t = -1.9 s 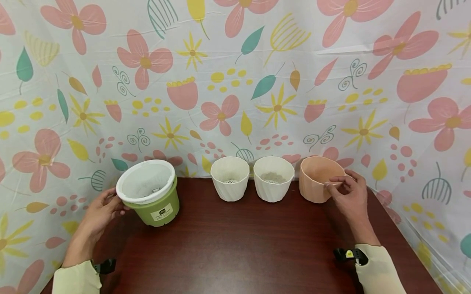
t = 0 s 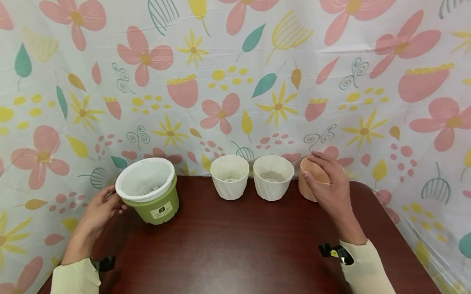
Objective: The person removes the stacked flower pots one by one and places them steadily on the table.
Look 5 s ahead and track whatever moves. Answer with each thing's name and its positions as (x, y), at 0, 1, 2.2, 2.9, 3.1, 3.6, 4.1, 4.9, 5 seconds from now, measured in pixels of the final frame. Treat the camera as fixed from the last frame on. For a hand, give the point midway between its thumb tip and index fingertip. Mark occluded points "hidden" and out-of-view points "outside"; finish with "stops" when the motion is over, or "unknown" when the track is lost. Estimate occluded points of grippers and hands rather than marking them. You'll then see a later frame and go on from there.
right hand: (314, 167) (267, 168) (219, 175) (188, 183) (179, 185) (169, 188) (169, 192) stops

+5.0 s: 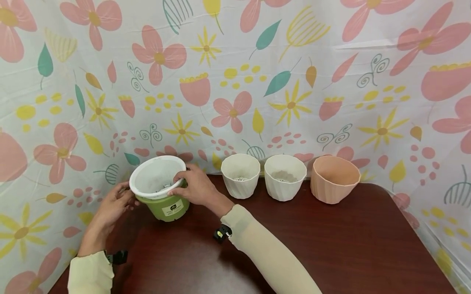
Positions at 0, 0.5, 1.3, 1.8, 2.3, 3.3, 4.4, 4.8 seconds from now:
white plastic pot with slotted base: (159, 179) (158, 178) (156, 173) (157, 168) (156, 163) (166, 165) (186, 175) (194, 181)
right hand: (180, 190) (178, 188) (178, 182) (179, 176) (179, 171) (192, 175) (214, 190) (222, 197)

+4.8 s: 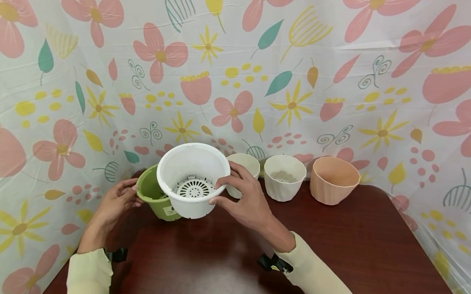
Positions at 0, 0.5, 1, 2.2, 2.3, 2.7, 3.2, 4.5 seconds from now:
white plastic pot with slotted base: (194, 180) (205, 183) (212, 190) (227, 203) (227, 206) (228, 212) stops
right hand: (221, 196) (232, 201) (238, 208) (252, 218) (251, 220) (253, 225) (253, 227) (256, 220)

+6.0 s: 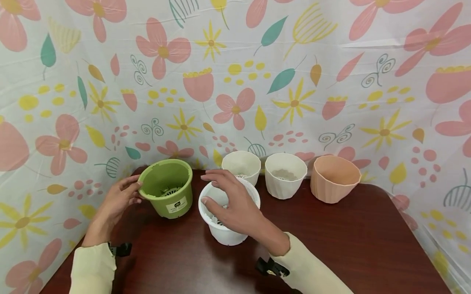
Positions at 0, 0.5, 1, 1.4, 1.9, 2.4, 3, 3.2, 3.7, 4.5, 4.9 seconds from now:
green plastic pot with label: (166, 189) (166, 189) (166, 189) (166, 189) (165, 190) (161, 192) (158, 197) (159, 198) (160, 206) (174, 230) (180, 245)
left hand: (148, 178) (148, 178) (148, 178) (148, 179) (147, 181) (143, 179) (141, 180) (140, 180) (140, 188) (151, 211) (155, 232)
right hand: (210, 190) (194, 177) (190, 173) (191, 174) (189, 178) (188, 183) (193, 181) (194, 180) (197, 183) (214, 202) (224, 217)

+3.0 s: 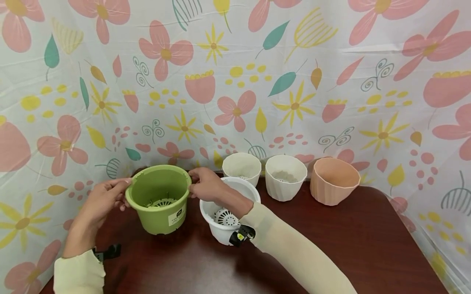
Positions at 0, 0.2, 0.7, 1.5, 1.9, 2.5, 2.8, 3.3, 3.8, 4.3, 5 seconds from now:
green plastic pot with label: (159, 198) (159, 200) (161, 208) (175, 231) (181, 247) (216, 261) (232, 261) (256, 260) (281, 248) (291, 226) (296, 216)
left hand: (142, 181) (141, 181) (141, 189) (152, 212) (156, 233) (190, 253) (207, 253) (231, 247) (254, 229) (266, 212) (278, 205)
right hand: (194, 183) (195, 181) (199, 185) (216, 204) (226, 218) (261, 238) (276, 239) (297, 235) (318, 219) (327, 201) (330, 193)

